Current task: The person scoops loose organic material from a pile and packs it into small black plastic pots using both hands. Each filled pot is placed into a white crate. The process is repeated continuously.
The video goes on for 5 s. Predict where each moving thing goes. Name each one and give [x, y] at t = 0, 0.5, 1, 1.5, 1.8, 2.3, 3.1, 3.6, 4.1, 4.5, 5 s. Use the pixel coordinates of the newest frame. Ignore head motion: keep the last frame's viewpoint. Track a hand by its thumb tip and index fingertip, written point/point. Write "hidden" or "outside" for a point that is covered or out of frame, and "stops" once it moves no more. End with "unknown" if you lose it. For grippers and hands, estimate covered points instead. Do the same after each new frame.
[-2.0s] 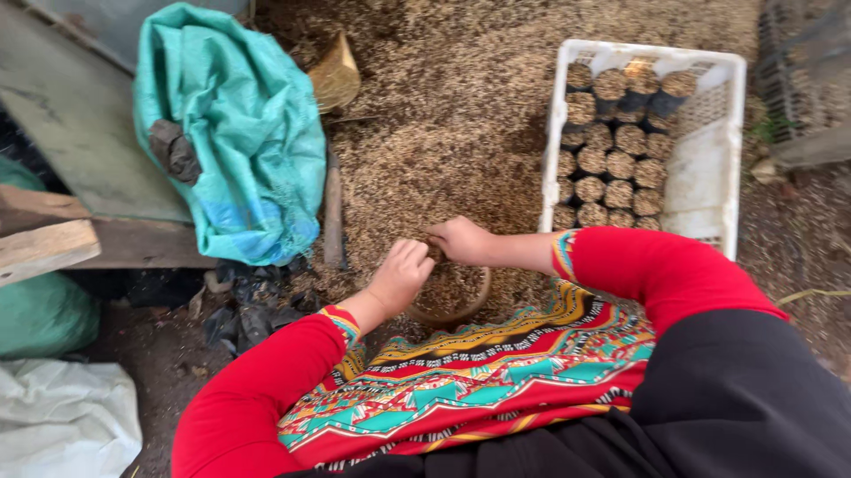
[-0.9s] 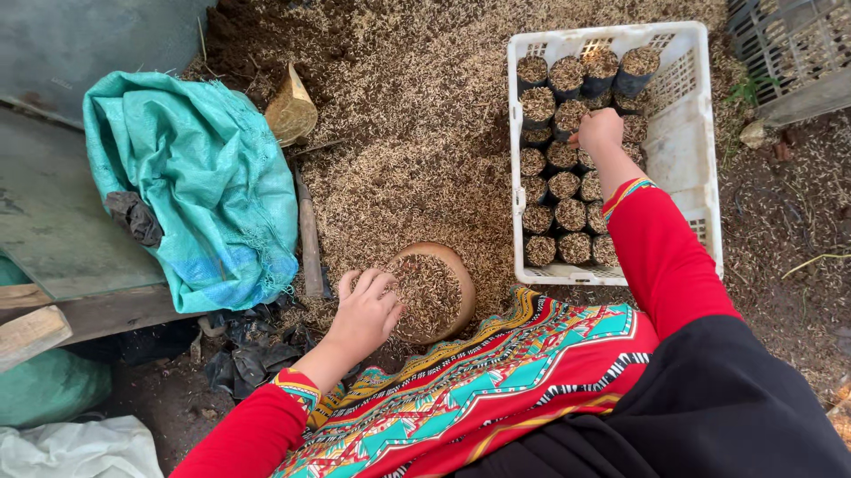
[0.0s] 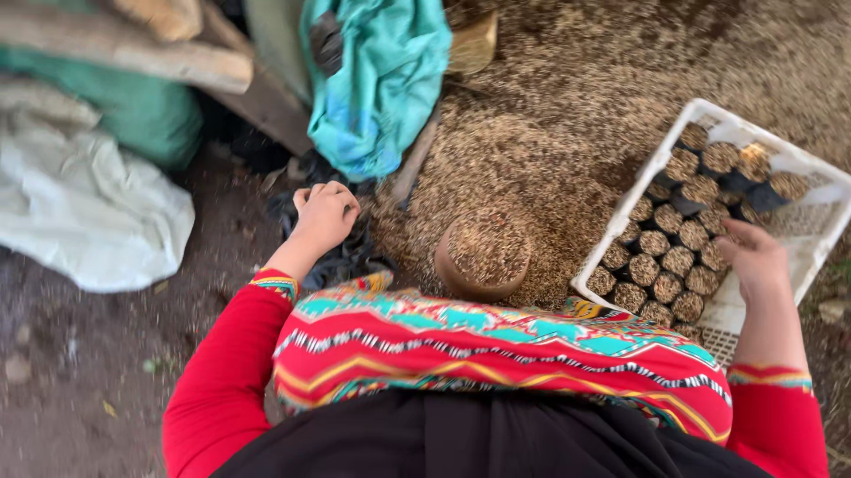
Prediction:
small black plastic pot: hidden hidden hidden [305, 213] [316, 191] [470, 130] [485, 153] [442, 140] [464, 152] [486, 177] [504, 207]
left hand: [356, 212]/[357, 213] [350, 286]/[347, 284] [334, 259]/[334, 255] [317, 212]/[318, 218] [313, 190]/[309, 196] [449, 137]/[465, 124] [470, 156]/[480, 147] [432, 152]/[435, 147] [448, 156]/[457, 151] [469, 178]/[484, 171] [491, 205]/[502, 200]
right hand: [719, 244]/[728, 222] [634, 264]/[633, 252] [635, 313]/[617, 294] [628, 293]/[623, 282] [618, 246]/[609, 233] [515, 143]/[491, 128] [507, 173]/[490, 161] [476, 164]/[457, 152] [488, 201]/[472, 192] [525, 159]/[524, 147] [521, 195]/[520, 172]

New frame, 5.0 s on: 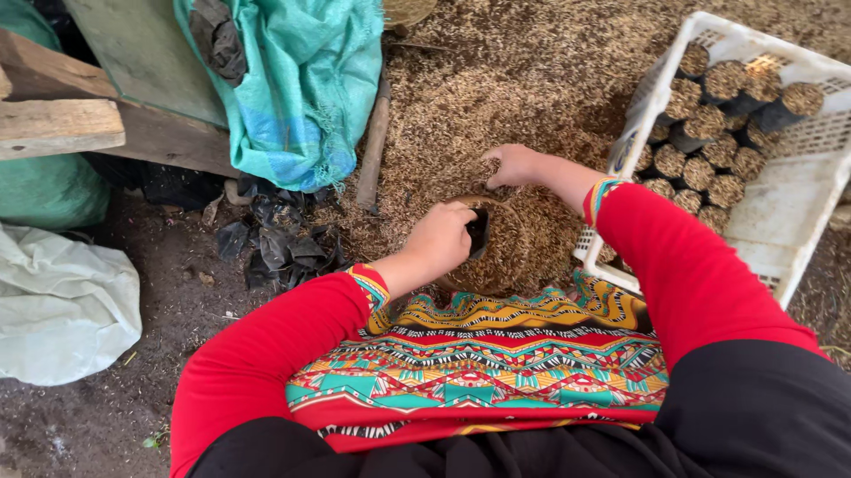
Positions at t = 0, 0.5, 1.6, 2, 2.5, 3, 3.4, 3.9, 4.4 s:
left hand: [460, 232]/[472, 221] [469, 227]/[479, 215] [454, 234]/[465, 230] [455, 232]/[466, 227] [457, 231]/[465, 218] [453, 243]/[456, 211] [454, 245]/[460, 220] [457, 251]/[461, 230] [464, 257]/[466, 248]
right hand: [489, 191]/[483, 158] [487, 206]/[484, 183] [508, 188]/[522, 188] [454, 205]/[457, 178] [475, 195]/[466, 182] [485, 238]/[465, 221] [471, 240]/[462, 235] [501, 223]/[488, 206] [506, 278]/[482, 258]

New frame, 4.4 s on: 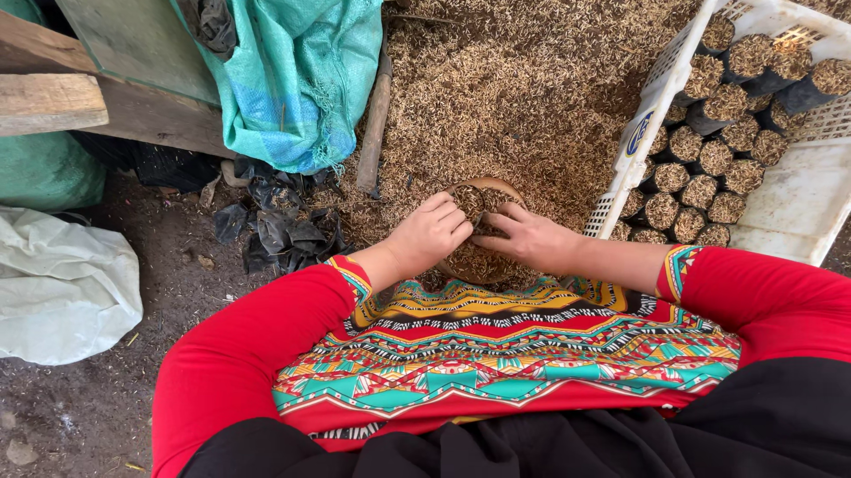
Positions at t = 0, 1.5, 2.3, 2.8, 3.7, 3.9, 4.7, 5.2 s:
small black plastic pot: [471, 210] [454, 208] [467, 213] [455, 210] [458, 210] [458, 213] [463, 214] [447, 205]
left hand: [458, 238]/[461, 229] [447, 205]/[441, 208] [459, 233]/[469, 220] [448, 202]/[434, 201] [451, 218]/[445, 227] [452, 215]/[455, 225] [457, 222]/[456, 240] [449, 224]/[457, 237]
right hand: [504, 258]/[479, 238] [481, 227]/[461, 223] [497, 267]/[467, 258] [477, 207]/[461, 193] [492, 236]/[466, 225] [495, 205]/[476, 199] [497, 220]/[483, 202] [475, 228]/[467, 220]

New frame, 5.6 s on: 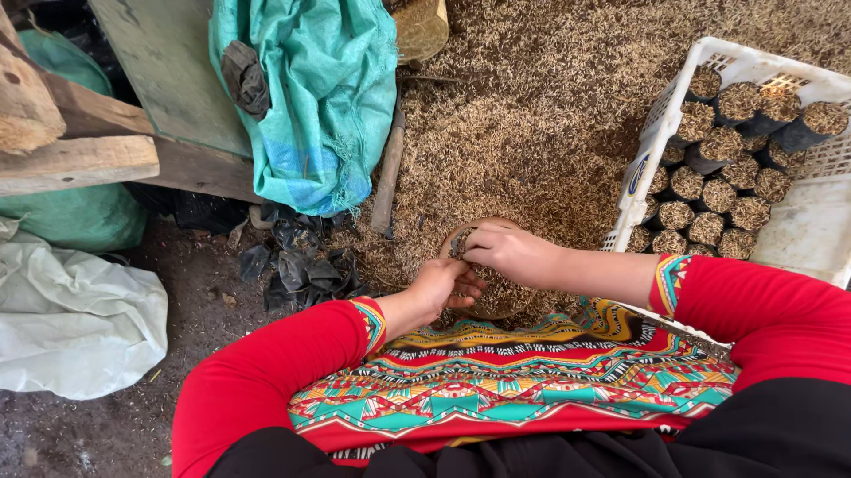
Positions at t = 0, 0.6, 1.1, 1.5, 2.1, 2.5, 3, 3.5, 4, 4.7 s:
left hand: [463, 266]/[473, 278] [464, 263]/[470, 275] [462, 255]/[451, 266] [458, 251]/[457, 251] [464, 273]/[461, 253] [468, 282]/[472, 272] [465, 262]/[454, 266] [458, 256]/[457, 269] [459, 265]/[464, 283] [462, 260]/[452, 273]
right hand: [490, 265]/[476, 259] [488, 263]/[464, 255] [495, 260]/[468, 246] [494, 263]/[467, 249] [505, 198]/[496, 195] [466, 225]/[458, 206] [481, 237]/[472, 233] [489, 272]/[471, 264] [484, 262]/[463, 248] [484, 263]/[471, 255]

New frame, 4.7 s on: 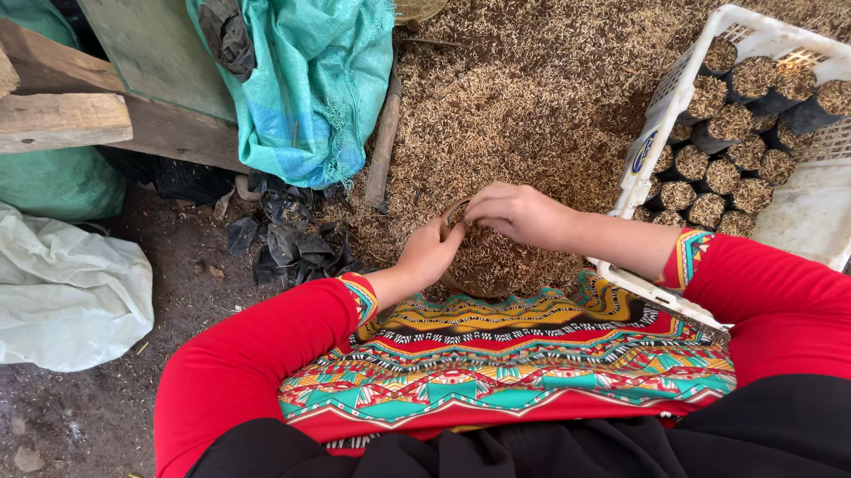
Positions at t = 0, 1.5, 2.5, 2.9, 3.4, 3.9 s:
small black plastic pot: [460, 222] [487, 211] [787, 108] [776, 105] [774, 123] [774, 123]
left hand: [460, 228]/[449, 242] [463, 200]/[462, 190] [476, 231]/[487, 225] [474, 233]/[484, 228] [470, 234]/[480, 230] [466, 239]/[475, 237]
right hand: [482, 231]/[469, 223] [475, 207]/[472, 197] [788, 114]/[772, 118] [778, 108]/[769, 111] [718, 119]/[705, 128] [737, 117]/[713, 118]

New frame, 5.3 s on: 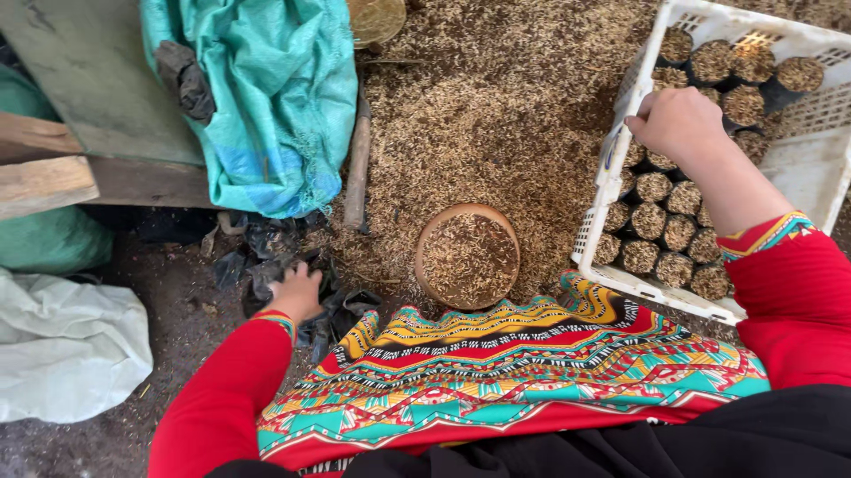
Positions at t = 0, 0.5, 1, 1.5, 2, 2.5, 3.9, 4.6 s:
small black plastic pot: [282, 276] [344, 211] [428, 181] [417, 173] [430, 169] [408, 172] [354, 185] [362, 197]
left hand: [318, 303]/[314, 274] [345, 208]/[342, 208] [406, 197]/[405, 182] [399, 191]/[395, 176] [428, 193]/[412, 179] [389, 182]/[384, 173] [330, 199]/[340, 182] [341, 204]/[353, 188]
right hand: [629, 125]/[642, 121] [519, 160]/[526, 152] [449, 170]/[445, 166] [451, 167]/[455, 149] [433, 169]/[434, 146] [415, 175]/[412, 146] [383, 270]/[350, 264] [428, 200]/[410, 194]

